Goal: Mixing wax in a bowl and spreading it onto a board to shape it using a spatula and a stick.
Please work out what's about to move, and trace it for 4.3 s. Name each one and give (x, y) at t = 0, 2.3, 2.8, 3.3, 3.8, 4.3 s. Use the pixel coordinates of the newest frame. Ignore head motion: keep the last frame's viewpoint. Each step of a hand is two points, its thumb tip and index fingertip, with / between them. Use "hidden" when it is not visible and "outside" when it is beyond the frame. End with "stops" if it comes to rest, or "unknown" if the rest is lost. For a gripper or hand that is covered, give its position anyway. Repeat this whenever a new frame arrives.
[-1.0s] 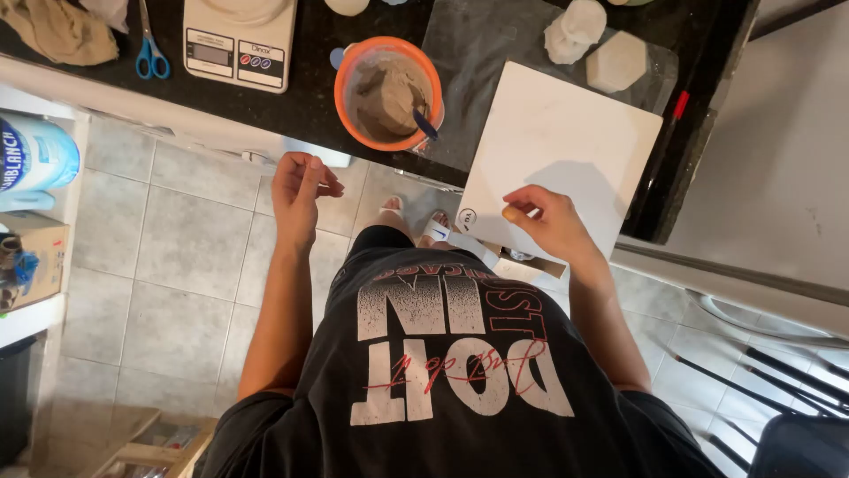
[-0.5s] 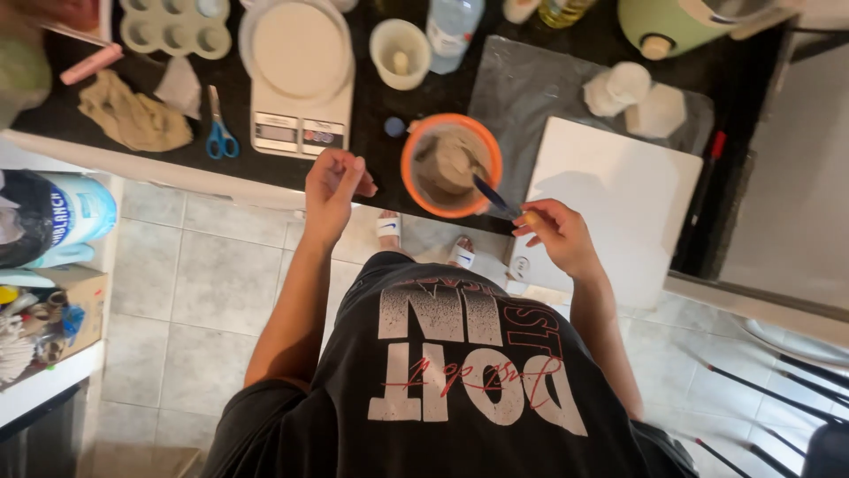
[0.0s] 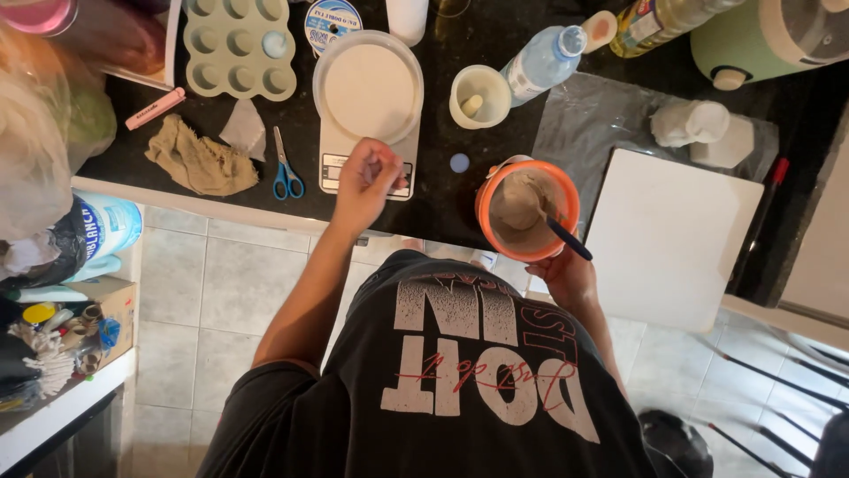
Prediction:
left hand: (399, 158)/(393, 160) (419, 213)/(428, 213) (389, 209)/(404, 208) (419, 200)/(431, 197) (638, 279)/(678, 253) (648, 270)/(667, 246)
right hand: (576, 226)/(545, 226) (776, 48)/(811, 25) unknown

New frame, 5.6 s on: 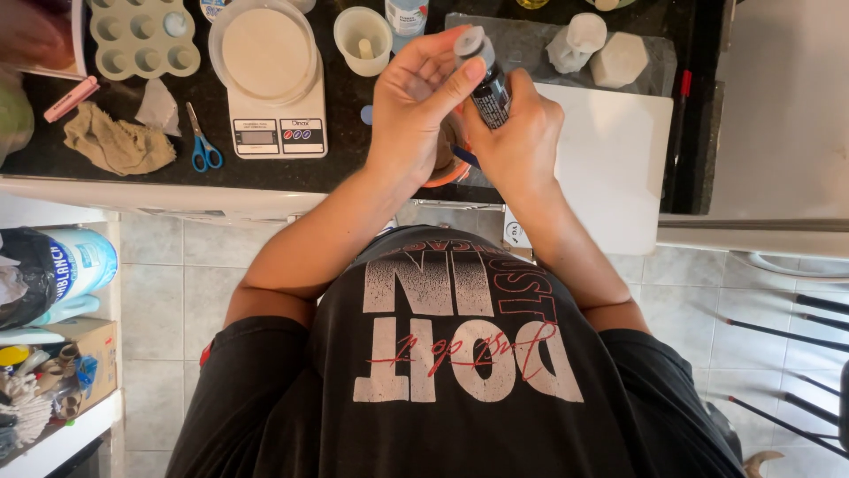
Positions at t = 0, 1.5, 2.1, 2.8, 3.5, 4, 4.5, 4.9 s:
small black paint bottle with flip cap: (487, 85) (485, 127) (481, 121) (491, 109) (486, 130) (502, 146) (471, 125) (454, 108)
left hand: (480, 70)/(470, 35) (470, 110)/(512, 50) (454, 65)/(488, 71) (499, 101)/(515, 83) (476, 112)/(508, 110) (459, 131)/(485, 129) (295, 152)/(317, 161) (316, 165)/(328, 172)
right hand: (468, 93)/(505, 108) (454, 173)/(468, 183) (451, 142)/(469, 152) (468, 130)/(477, 143) (465, 170)/(479, 180) (465, 149)/(485, 113) (435, 109)/(444, 104) (424, 109)/(434, 107)

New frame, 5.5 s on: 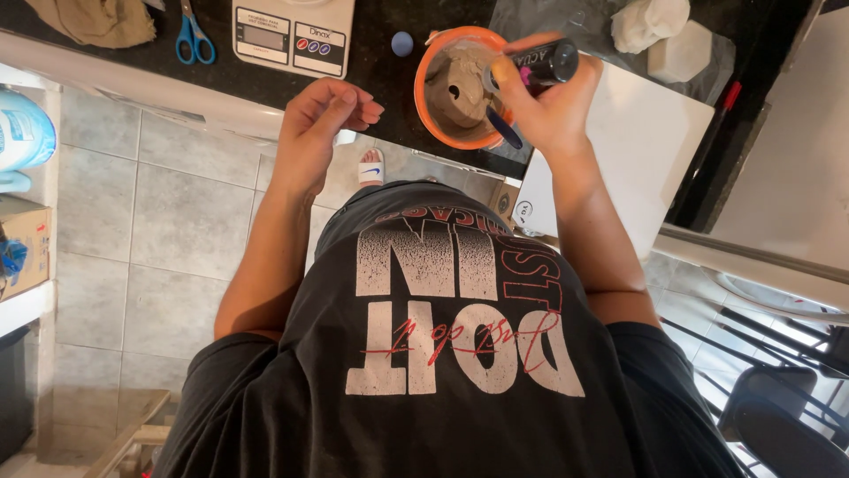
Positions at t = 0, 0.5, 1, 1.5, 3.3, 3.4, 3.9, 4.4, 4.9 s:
small black paint bottle with flip cap: (537, 68) (577, 55) outside hidden hidden hidden hidden hidden hidden
thin wooden stick: hidden hidden hidden hidden hidden (682, 27) (661, 92) (659, 145) (498, 104)
dark blue spatula: (500, 125) (500, 125) (500, 125) (500, 125) (500, 125) (500, 125) (497, 132) (472, 83) (457, 74)
left hand: (354, 94)/(366, 103) (361, 91)/(371, 101) (356, 77)/(365, 90) (330, 78)/(343, 90) outside outside (480, 162)/(492, 123) (493, 96)/(482, 82) (474, 76)/(465, 69)
right hand: (501, 59)/(507, 57) (626, 34)/(562, 28) (577, 2)/outside outside (570, 78)/(584, 45) (577, 45)/outside (632, 78)/(612, 71) (616, 127)/(605, 118) (487, 98)/(473, 95)

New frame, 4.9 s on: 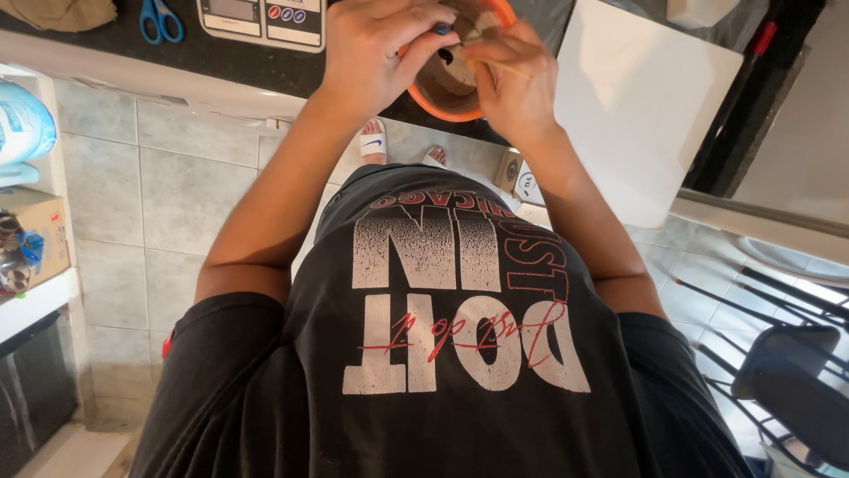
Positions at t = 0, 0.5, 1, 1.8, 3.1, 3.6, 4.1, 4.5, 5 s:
thin wooden stick: (494, 61) (501, 44) (499, 67) (494, 72) (495, 46) (503, 48) (486, 41) (548, 81) (545, 52)
right hand: (481, 55)/(464, 52) (506, 48)/(489, 44) (487, 58)/(468, 64) (485, 64)/(464, 71) (483, 51)/(472, 45) (512, 52)/(495, 44) (477, 20)/(453, 28) (517, 59)/(505, 65) (524, 42)/(518, 48)

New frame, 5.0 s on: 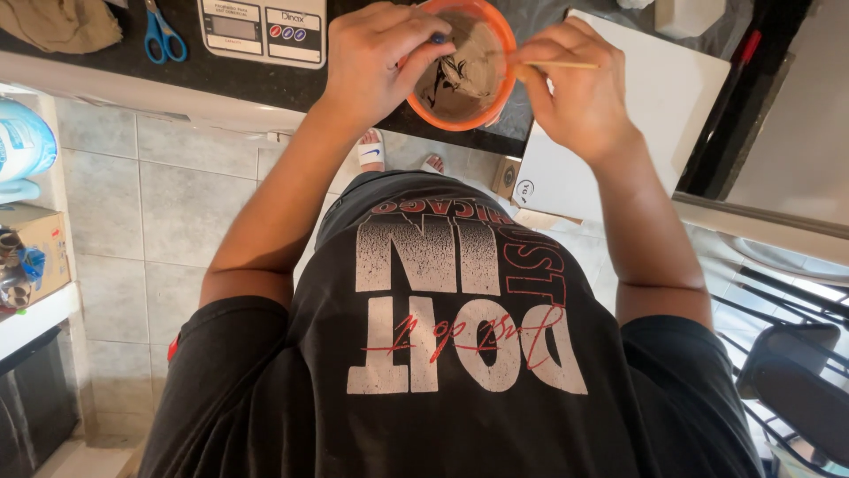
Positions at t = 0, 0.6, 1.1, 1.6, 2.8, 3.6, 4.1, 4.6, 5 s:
thin wooden stick: (537, 64) (535, 85) (535, 55) (488, 94) (525, 65) (484, 66) (483, 76) (478, 76) (476, 82)
right hand: (517, 54)/(510, 60) (501, 89)/(491, 89) (510, 50)/(502, 47) (483, 89)/(471, 97) (510, 76)/(485, 85) (470, 49)/(450, 56) (465, 57)/(442, 61) (460, 55)/(441, 64) (455, 75)/(439, 84)

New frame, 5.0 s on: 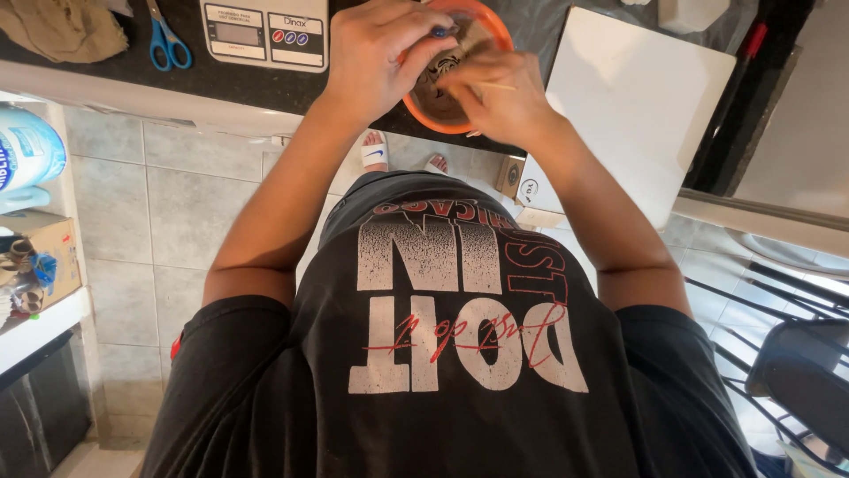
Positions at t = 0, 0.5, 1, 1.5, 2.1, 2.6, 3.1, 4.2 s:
thin wooden stick: (478, 84) (495, 58) (487, 89) (482, 81) (488, 87) (493, 72) (523, 60) (535, 76)
right hand: (456, 77)/(440, 86) (495, 54)/(475, 55) (469, 88)/(454, 97) (463, 65)/(450, 86) (486, 84)/(463, 95) (492, 69)/(470, 73) (508, 69)/(511, 75) (524, 65)/(501, 73)

